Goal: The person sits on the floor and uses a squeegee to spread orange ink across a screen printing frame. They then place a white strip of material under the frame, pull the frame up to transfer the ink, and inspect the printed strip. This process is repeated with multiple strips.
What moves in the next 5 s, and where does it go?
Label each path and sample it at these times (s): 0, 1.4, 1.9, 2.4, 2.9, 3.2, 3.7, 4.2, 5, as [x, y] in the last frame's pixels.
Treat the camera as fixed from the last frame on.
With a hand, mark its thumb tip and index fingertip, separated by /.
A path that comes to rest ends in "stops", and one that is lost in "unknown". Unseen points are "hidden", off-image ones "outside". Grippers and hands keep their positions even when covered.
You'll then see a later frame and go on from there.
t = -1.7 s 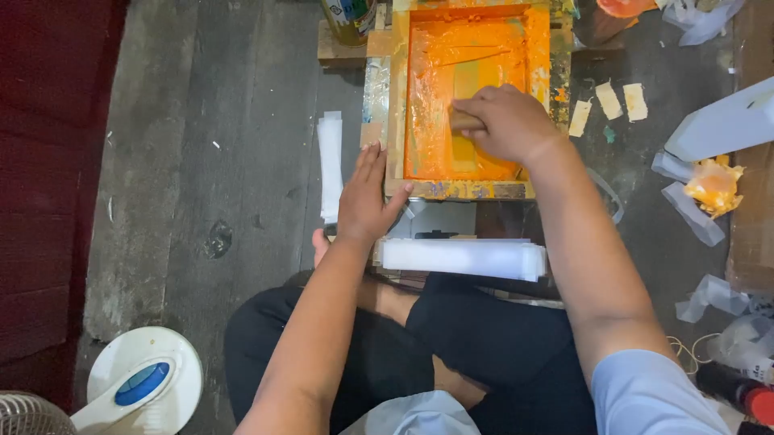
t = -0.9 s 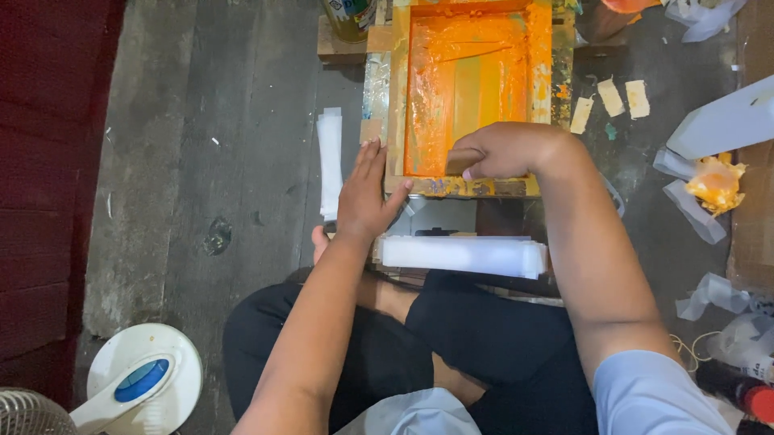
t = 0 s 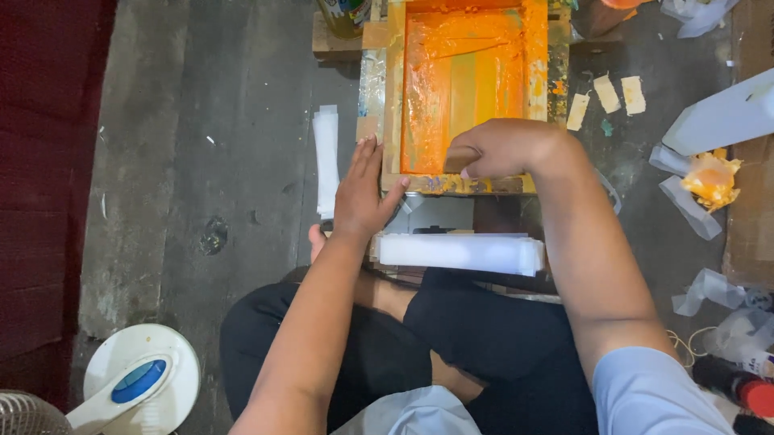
wooden squeegee: [466, 158] [459, 165] [548, 162] [537, 160] [542, 154] [555, 144] [601, 125] [614, 123] [617, 119]
wooden printing screen with orange ink: [466, 89] [464, 91] [464, 101] [462, 99] [464, 92] [466, 80] [477, 62] [478, 49] [479, 51]
translucent white strip: hidden hidden hidden hidden hidden [461, 190] [461, 190] [460, 161] [472, 168]
left hand: [406, 176]/[381, 142] [409, 178]/[382, 147] [418, 199]/[382, 148] [411, 201]/[383, 147] [409, 197]/[381, 144] [404, 181]/[376, 127] [420, 187]/[418, 172] [452, 237]/[456, 209] [459, 237]/[458, 205]
right hand: [470, 174]/[480, 167] [461, 174]/[448, 160] [545, 180]/[539, 135] [515, 214]/[521, 153] [520, 198]/[525, 146] [531, 182]/[539, 133] [543, 139]/[599, 102] [554, 120]/[621, 95] [552, 123]/[626, 86]

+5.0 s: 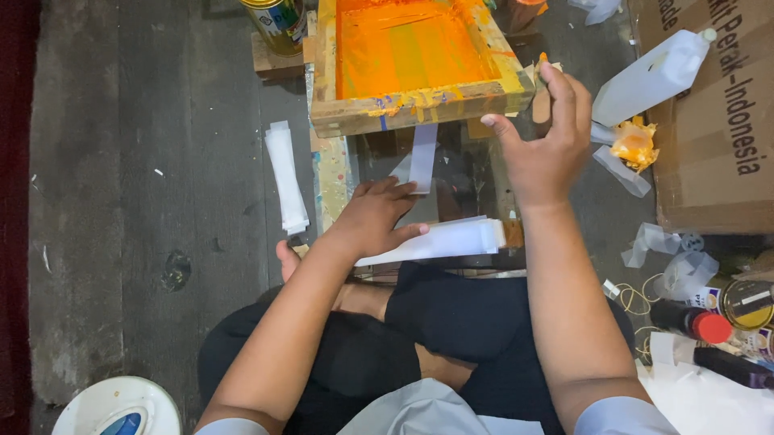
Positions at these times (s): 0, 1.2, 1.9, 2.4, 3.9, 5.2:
wooden squeegee: [542, 97] [475, 143] [468, 139] [464, 149] stops
wooden printing screen with orange ink: [412, 48] [403, 84] [398, 90] stops
translucent white strip: [423, 155] [407, 207] [380, 175] [388, 159] [373, 152] [376, 158]
left hand: [425, 228]/[420, 199] [381, 194]/[379, 172] [354, 183]/[340, 153] [357, 179]/[343, 157] [309, 189]/[312, 170] [322, 199]/[319, 197]
right hand: [489, 109]/[545, 68] [474, 180]/[465, 136] [449, 194]/[447, 131] [386, 192]/[388, 162] [419, 150]/[424, 149] [458, 133]/[457, 126]

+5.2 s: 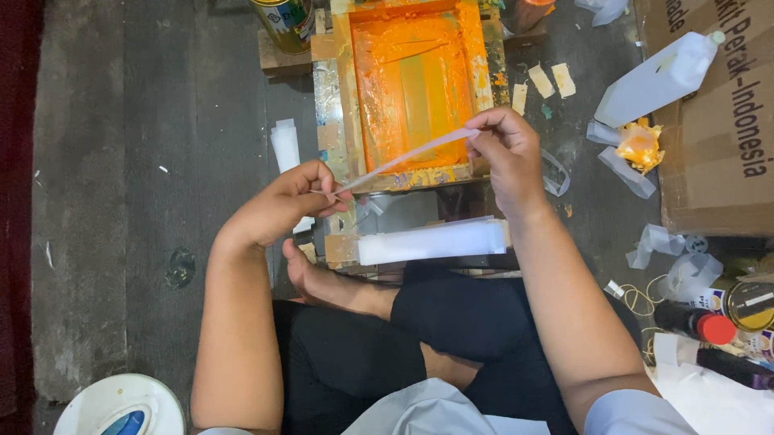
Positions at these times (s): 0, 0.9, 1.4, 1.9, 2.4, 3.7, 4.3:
translucent white strip: [405, 157] [402, 155] [408, 151] [430, 150] [450, 165] [425, 154] [409, 145]
left hand: [334, 197]/[332, 195] [335, 180]/[335, 161] [335, 175]/[337, 155] [359, 177]/[361, 158] [389, 189]/[394, 168] [341, 182]/[350, 161] [334, 176]/[338, 157]
right hand: [472, 133]/[471, 125] [466, 136]/[477, 119] [467, 135]/[466, 113] [426, 167]/[427, 162] [388, 196]/[400, 165] [425, 159]/[430, 154] [459, 134]/[467, 120]

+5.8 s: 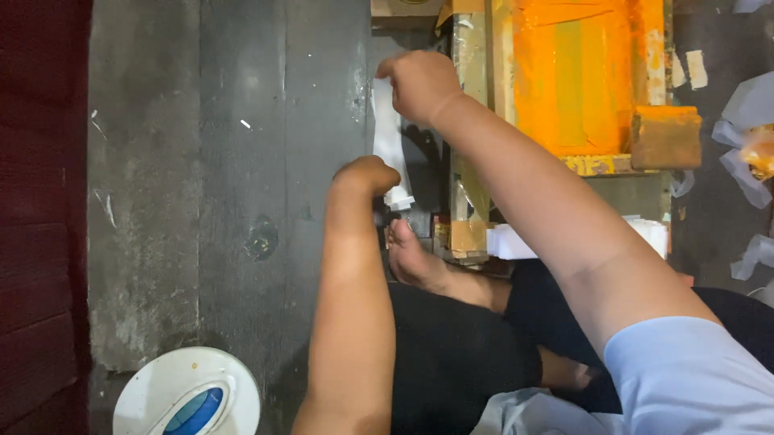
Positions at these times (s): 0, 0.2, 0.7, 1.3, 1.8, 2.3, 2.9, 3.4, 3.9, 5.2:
translucent white strip: hidden hidden hidden hidden [611, 255] [601, 249] [634, 231] [611, 191] [602, 189] [689, 207]
left hand: [385, 182]/[382, 188] [391, 182]/[388, 189] [401, 177]/[385, 168] [542, 202]/[557, 171] [571, 264]/[573, 230] [552, 251]/[553, 234] [588, 239]/[593, 238] [595, 195]/[575, 156] [612, 196]/[597, 170] [627, 274]/[646, 232]
right hand: [407, 85]/[379, 78] [408, 94]/[377, 85] [398, 124]/[379, 95] [702, 219]/[711, 179] [658, 266]/[652, 236] [647, 256]/[639, 236] [675, 236]/[674, 227] [672, 202]/[663, 187] [642, 234]/[641, 216] [747, 159]/[746, 157]

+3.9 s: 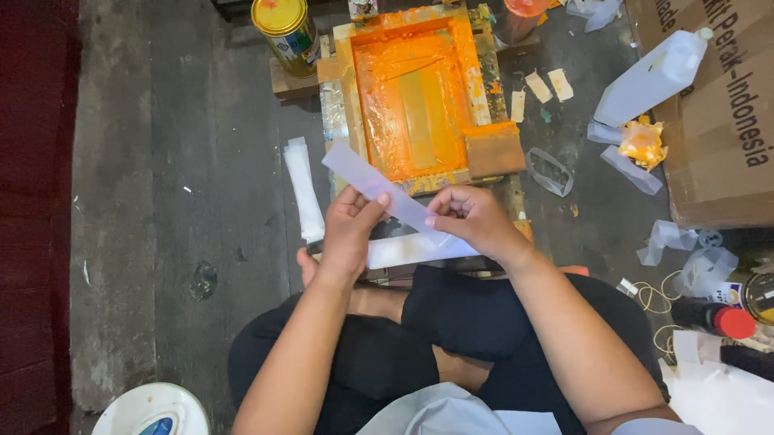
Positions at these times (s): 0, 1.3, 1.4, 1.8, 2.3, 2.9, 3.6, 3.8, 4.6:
translucent white strip: [387, 193] [472, 197] [470, 194] [453, 180] [451, 177] [449, 193] [448, 186] [458, 186] [466, 172]
left hand: [390, 197]/[383, 180] [425, 258]/[439, 222] [420, 251]/[431, 222] [392, 222]/[399, 210] [399, 216]/[397, 217] [405, 229]/[396, 219] [402, 220]/[405, 197] [400, 217]/[405, 192] [411, 231]/[416, 196]
right hand: [427, 223]/[426, 209] [510, 153]/[512, 151] [513, 149]/[515, 149] [510, 150]/[513, 150] [504, 151]/[508, 144] [506, 154]/[503, 139] [479, 171]/[484, 136] [480, 175]/[480, 139] [416, 230]/[427, 175]

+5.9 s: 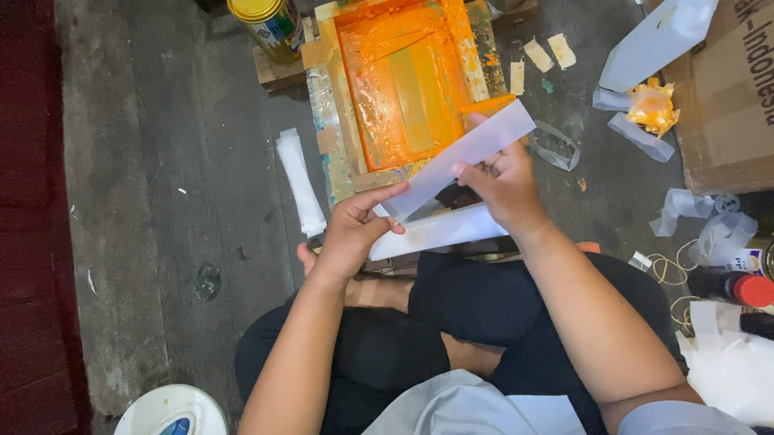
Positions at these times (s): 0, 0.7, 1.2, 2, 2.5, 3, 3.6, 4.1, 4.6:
wooden squeegee: [489, 120] [489, 120] [489, 120] [480, 134] [480, 133] [480, 125] [479, 36] outside outside
wooden printing screen with orange ink: [405, 85] [405, 85] [405, 85] [401, 88] [401, 85] [395, 84] [388, 39] [396, 8] [396, 15]
translucent white strip: [458, 160] [451, 162] [441, 164] [400, 189] [398, 189] [396, 206] [406, 197] [402, 135] [411, 133]
left hand: [389, 226]/[398, 188] [382, 227]/[395, 188] [376, 224]/[389, 187] [381, 205]/[376, 178] [374, 212]/[371, 184] [371, 222]/[371, 193] [371, 209]/[381, 192] [404, 196]/[398, 167] [427, 217]/[420, 197]
right hand: [453, 167]/[467, 130] [493, 133]/[518, 89] [499, 129]/[504, 109] [463, 173]/[482, 105] [470, 168]/[486, 102] [475, 158]/[491, 114] [475, 84]/[500, 30] [473, 39]/outside [472, 45]/outside

